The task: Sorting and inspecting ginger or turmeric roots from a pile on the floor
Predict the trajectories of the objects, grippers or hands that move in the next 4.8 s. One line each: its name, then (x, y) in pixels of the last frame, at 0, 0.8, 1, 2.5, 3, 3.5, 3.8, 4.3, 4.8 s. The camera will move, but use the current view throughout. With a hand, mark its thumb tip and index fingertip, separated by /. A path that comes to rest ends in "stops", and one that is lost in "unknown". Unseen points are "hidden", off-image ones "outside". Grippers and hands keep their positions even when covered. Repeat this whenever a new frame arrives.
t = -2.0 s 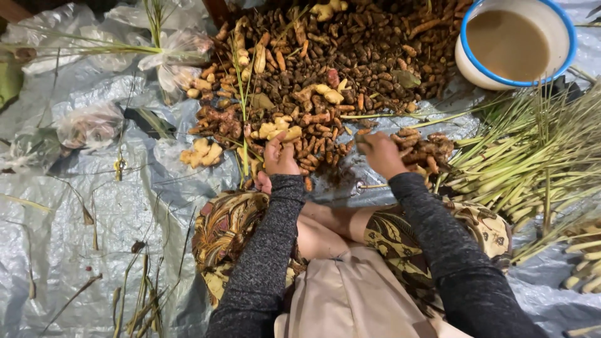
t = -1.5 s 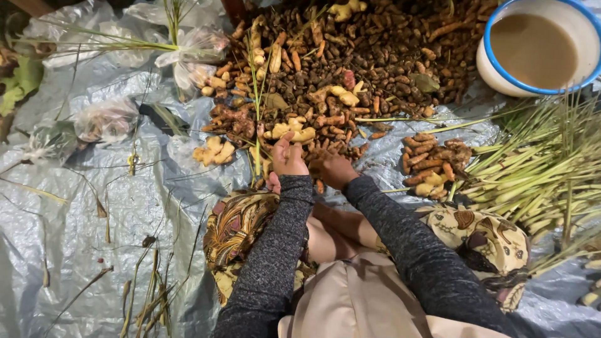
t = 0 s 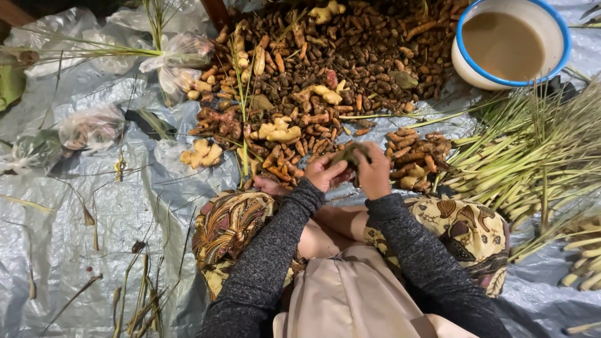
dark green scrubbing cloth: (348, 155) (368, 142) (331, 157) (347, 170) (346, 170) (367, 167) (357, 166) (345, 165) (342, 168)
small turmeric root: (336, 167) (313, 150) (322, 161) (336, 154) (337, 167) (354, 162) hidden hidden hidden
left hand: (345, 163)/(343, 157) (315, 143)/(312, 139) (338, 162)/(335, 162) (338, 156)/(341, 150) (340, 157)/(341, 156) (352, 165)/(350, 149) (317, 145)/(314, 134) (267, 138)/(262, 128) (264, 138)/(261, 128)
right hand: (356, 148)/(354, 146) (369, 155)/(383, 132) (338, 161)/(330, 145) (343, 168)/(346, 154) (352, 166)/(350, 155) (363, 153)/(368, 158) (412, 150)/(418, 143) (352, 168)/(351, 158) (294, 182)/(303, 167)

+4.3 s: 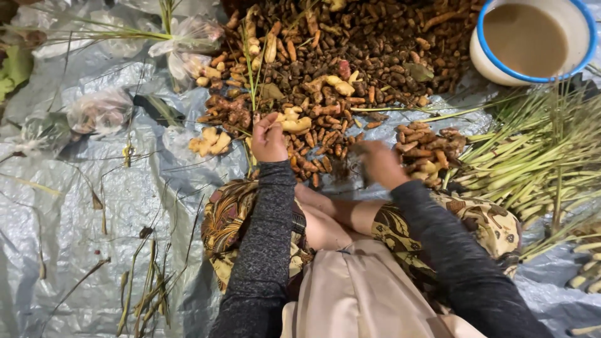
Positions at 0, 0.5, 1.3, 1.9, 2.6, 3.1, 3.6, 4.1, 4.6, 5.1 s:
dark green scrubbing cloth: (355, 158) (353, 160) (350, 167) (377, 139) (368, 144) (381, 151) (388, 142) (376, 150) (359, 150) (368, 159)
long knobby turmeric root: hidden hidden (346, 154) (360, 157) (345, 153) (347, 156) (352, 159) (359, 170) (351, 169) (349, 144)
left hand: (279, 128)/(275, 116) (276, 127)/(273, 117) (339, 160)/(339, 157) (349, 153)/(350, 174) (345, 148)/(342, 143) (343, 150)/(343, 148) (346, 148)/(359, 143) (347, 147)/(355, 173) (344, 143)/(343, 156) (353, 145)/(342, 148)
right hand: (362, 161)/(362, 151) (303, 173)/(312, 159) (362, 144)/(355, 128) (382, 138)/(382, 144) (372, 136)/(372, 130) (371, 158)/(378, 142) (394, 137)/(381, 134) (383, 140)/(376, 141) (367, 150)/(362, 148) (376, 145)/(365, 141)

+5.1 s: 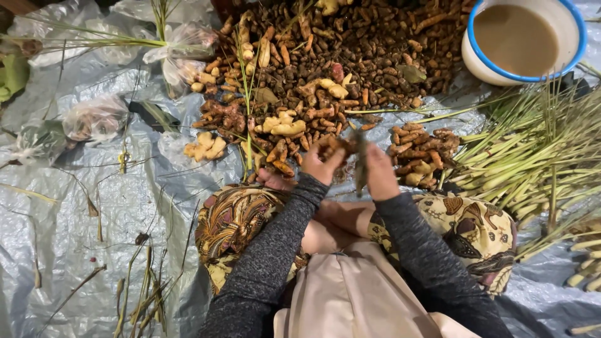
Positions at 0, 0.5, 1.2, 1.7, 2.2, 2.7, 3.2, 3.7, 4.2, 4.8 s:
dark green scrubbing cloth: (361, 160) (367, 143) (401, 136) (425, 132) (396, 141) (356, 153) (354, 156) (354, 161) (346, 159) (354, 161)
brown turmeric root: hidden hidden hidden hidden (301, 140) (351, 173) (355, 172) (338, 159) (341, 168) (343, 160)
left hand: (345, 146)/(335, 149) (352, 159)/(347, 144) (285, 130)/(283, 122) (287, 151)/(274, 141) (310, 144)/(305, 142) (357, 177)/(355, 179) (358, 173)/(358, 168) (348, 156)/(343, 154) (349, 169)/(348, 167) (355, 162)/(353, 161)
right hand: (368, 145)/(357, 142) (374, 144)/(368, 146) (418, 139)/(422, 134) (423, 132)/(428, 132) (397, 149)/(393, 136) (357, 150)/(357, 149) (359, 150)/(358, 153) (356, 154)/(354, 157) (349, 161)/(346, 143) (352, 156)/(350, 149)

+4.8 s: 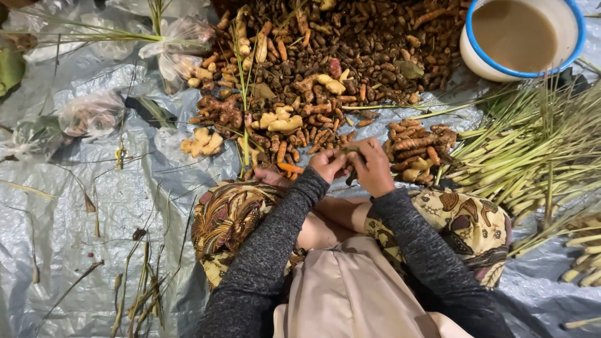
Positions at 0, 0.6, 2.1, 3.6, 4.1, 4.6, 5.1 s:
dark green scrubbing cloth: (351, 158) (354, 161) hidden (420, 144) (445, 134) (434, 133) (342, 146)
long pale yellow ginger piece: (285, 124) (285, 124) (285, 124) (285, 124) (288, 123) (288, 121) (316, 136)
left hand: (353, 159)/(351, 158) (355, 164)/(352, 155) (348, 163)/(351, 135) (350, 158)/(350, 149) (280, 123)/(273, 109) (294, 132)/(279, 128) (348, 160)/(340, 163)
right hand: (349, 153)/(347, 146) (357, 148)/(353, 144) (353, 151)/(353, 162) (401, 148)/(411, 147) (436, 135)/(454, 127) (422, 149)/(446, 124) (350, 147)/(347, 138)

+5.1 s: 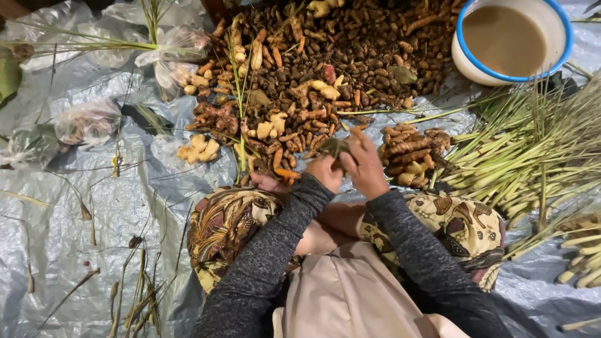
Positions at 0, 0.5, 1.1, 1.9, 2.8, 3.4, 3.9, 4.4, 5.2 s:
dark green scrubbing cloth: (334, 150) (351, 141) (349, 151) (349, 154) (347, 154) (350, 156) (353, 157) (353, 178) hidden
long pale yellow ginger piece: (309, 141) (344, 158) (347, 177) (337, 172) (346, 168) (330, 154) (332, 148) (341, 159) (353, 163)
left hand: (341, 164)/(333, 167) (339, 161)/(330, 148) (333, 159)/(345, 168) (318, 149)/(342, 152) (358, 170)/(347, 156) (333, 151)/(329, 151) (328, 144)/(332, 136) (344, 152)/(340, 138) (350, 165)/(350, 147)
right hand: (342, 151)/(339, 142) (355, 158)/(357, 152) (362, 146)/(357, 148) (352, 147)/(344, 149) (355, 150)/(352, 150) (338, 166)/(339, 153) (341, 155)/(346, 144) (357, 150)/(351, 156) (354, 154)/(354, 153)

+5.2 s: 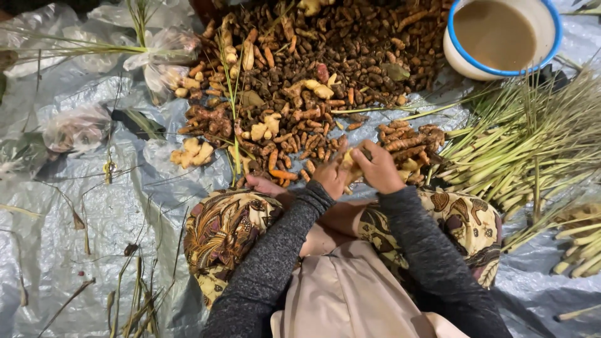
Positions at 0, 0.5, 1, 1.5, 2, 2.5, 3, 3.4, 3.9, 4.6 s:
dark green scrubbing cloth: hidden hidden (468, 132) (357, 113) (316, 94) (334, 143) (344, 147) (368, 158) (357, 137) (355, 144)
long pale yellow ginger piece: (350, 161) (455, 160) (448, 155) stops
knobby yellow ginger piece: (319, 89) (319, 89) (319, 89) (319, 89) (317, 81) (324, 124) (339, 140) (353, 150) (344, 160) (337, 158)
left hand: (347, 163)/(347, 145) (295, 137)/(295, 136) (286, 146)/(285, 145) (293, 134)/(291, 128) (298, 132)/(297, 125) (332, 143)/(325, 124) (339, 155)/(334, 142) (349, 159)/(340, 141) (351, 156)/(346, 160) (342, 159)/(338, 159)
right hand: (351, 152)/(351, 151) (462, 139)/(471, 149) (473, 118)/(474, 120) (351, 115)/(353, 114) (314, 96)/(322, 86) (338, 129)/(336, 134) (333, 154)/(333, 126) (370, 138)/(371, 132) (354, 142)/(360, 145) (346, 144)/(342, 141)

